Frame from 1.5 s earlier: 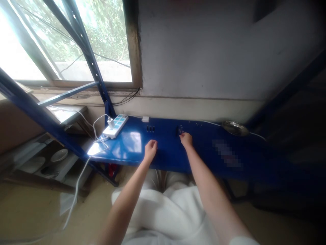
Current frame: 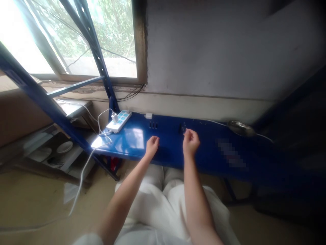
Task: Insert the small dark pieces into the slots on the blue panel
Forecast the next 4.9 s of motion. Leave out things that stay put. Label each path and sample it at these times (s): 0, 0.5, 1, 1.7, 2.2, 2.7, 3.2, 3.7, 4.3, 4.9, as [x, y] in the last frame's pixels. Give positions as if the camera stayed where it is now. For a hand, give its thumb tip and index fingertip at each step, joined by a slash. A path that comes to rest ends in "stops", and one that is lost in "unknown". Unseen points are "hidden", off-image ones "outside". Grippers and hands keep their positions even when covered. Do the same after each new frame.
small dark cylindrical piece: [157, 126] hidden hidden hidden [168, 127] [166, 126] [167, 126] [167, 126] [169, 129] [166, 133]
left hand: [158, 138]/[159, 140] [158, 130]/[157, 123] [158, 131]/[156, 121] [158, 129]/[160, 125] [167, 126]/[170, 124] [166, 124]/[166, 127] [164, 121]/[162, 131] [164, 121]/[164, 132] [167, 124]/[166, 128] [167, 130]/[164, 131]
right hand: [188, 131]/[186, 130] [175, 132]/[174, 131] [173, 134]/[172, 132] [174, 134]/[173, 132] [175, 127]/[173, 128] [176, 124]/[174, 127] [174, 126]/[173, 128] [173, 127]/[173, 127] [172, 129]/[171, 129] [170, 132]/[170, 133]

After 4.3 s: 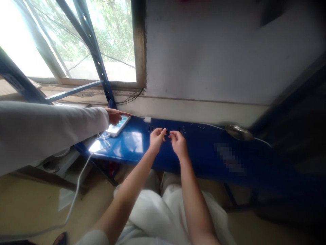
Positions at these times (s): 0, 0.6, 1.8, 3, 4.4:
small dark cylindrical piece: [168, 133] [165, 138] [178, 137] hidden hidden
small dark cylindrical piece: [152, 129] [152, 129] [152, 129] [152, 129] [166, 134]
small silver screw: hidden [169, 132] [184, 138] hidden hidden
left hand: [166, 129]/[165, 132] [166, 134]/[163, 135] [179, 139]/[178, 137] [161, 137]/[158, 131] [166, 129]/[167, 131]
right hand: [171, 133]/[170, 133] [169, 137]/[169, 137] [184, 141]/[184, 141] [180, 134]/[178, 135] [173, 132]/[170, 139]

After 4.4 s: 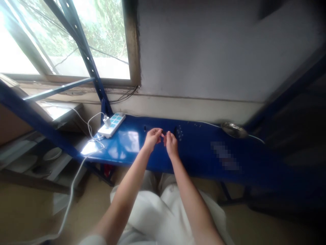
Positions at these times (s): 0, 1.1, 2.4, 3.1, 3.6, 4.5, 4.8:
small dark cylindrical piece: [161, 134] [160, 135] [161, 135] [173, 141] [174, 141] [175, 142] hidden
small silver screw: [164, 136] hidden [167, 136] [180, 142] [180, 141] [181, 142] hidden
left hand: [162, 129]/[162, 131] [158, 128]/[156, 139] [162, 132]/[158, 135] [174, 141]/[172, 141] [175, 143]/[174, 142] [155, 128]/[154, 123] [146, 127]/[148, 120]
right hand: [169, 132]/[166, 140] [167, 134]/[165, 142] [169, 140]/[171, 141] [181, 144]/[181, 144] [180, 143]/[180, 143] [182, 143]/[184, 143] [176, 140]/[176, 141]

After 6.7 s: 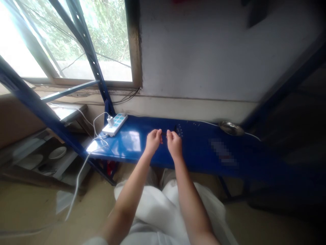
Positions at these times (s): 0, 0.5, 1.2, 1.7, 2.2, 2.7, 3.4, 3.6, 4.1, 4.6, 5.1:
small dark cylindrical piece: [164, 133] [164, 132] [166, 131] [165, 131] [159, 130] [173, 139] [174, 141] [174, 141] [174, 140] [170, 132] [166, 132]
small silver screw: hidden hidden hidden [167, 132] [169, 130] [181, 141] [180, 142] [180, 141] [180, 141] [174, 135] [169, 135]
left hand: [162, 129]/[161, 138] [162, 128]/[160, 136] [163, 129]/[164, 129] [163, 129]/[164, 129] [161, 128]/[159, 129] [174, 140]/[173, 138] [174, 143]/[172, 141] [173, 143]/[174, 138] [172, 141]/[175, 139] [168, 132]/[167, 132] [164, 131]/[164, 131]
right hand: [168, 131]/[167, 139] [168, 131]/[167, 136] [170, 131]/[169, 133] [169, 133]/[168, 132] [172, 134]/[171, 135] [182, 141]/[182, 142] [180, 143]/[181, 143] [180, 144]/[181, 143] [180, 143]/[181, 143] [173, 140]/[173, 140] [169, 139]/[169, 140]

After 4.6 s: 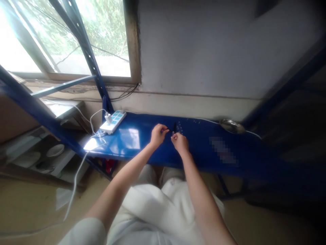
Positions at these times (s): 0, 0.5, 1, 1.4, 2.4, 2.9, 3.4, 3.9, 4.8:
small dark cylindrical piece: [169, 130] [165, 130] [164, 130] [167, 134] [163, 134] [155, 128] [148, 127] stops
small silver screw: [173, 133] [168, 133] [168, 133] [167, 132] [163, 130] [155, 126] hidden hidden [149, 123]
left hand: [167, 130]/[166, 130] [164, 129]/[163, 129] [163, 128]/[162, 129] [166, 135]/[169, 131] [163, 135]/[162, 135] [158, 130]/[156, 133] [149, 130]/[149, 130] [150, 129]/[145, 125] [172, 138]/[175, 137]
right hand: [172, 138]/[173, 139] [169, 137]/[169, 138] [169, 137]/[168, 137] [168, 137]/[168, 138] [163, 136]/[164, 138] [165, 136]/[165, 132] [179, 130]/[178, 129] [184, 136]/[184, 136] [179, 140]/[180, 139]

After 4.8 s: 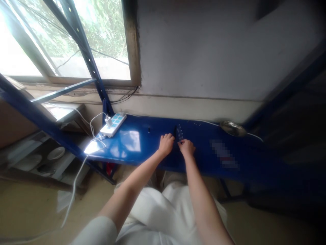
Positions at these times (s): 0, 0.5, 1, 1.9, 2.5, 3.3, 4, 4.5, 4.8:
small dark cylindrical piece: [174, 140] [170, 135] [168, 133] [168, 138] hidden hidden hidden hidden hidden
small silver screw: [180, 142] [179, 141] [172, 136] hidden hidden hidden hidden hidden hidden
left hand: [173, 141]/[175, 140] [169, 135]/[170, 134] [166, 132]/[166, 131] [169, 138]/[168, 137] [156, 124]/[157, 124] [151, 127]/[153, 127] stops
right hand: [179, 143]/[181, 142] [180, 142]/[179, 143] [172, 139]/[171, 140] [170, 140]/[170, 143] [168, 140]/[167, 138] [168, 142]/[165, 140] stops

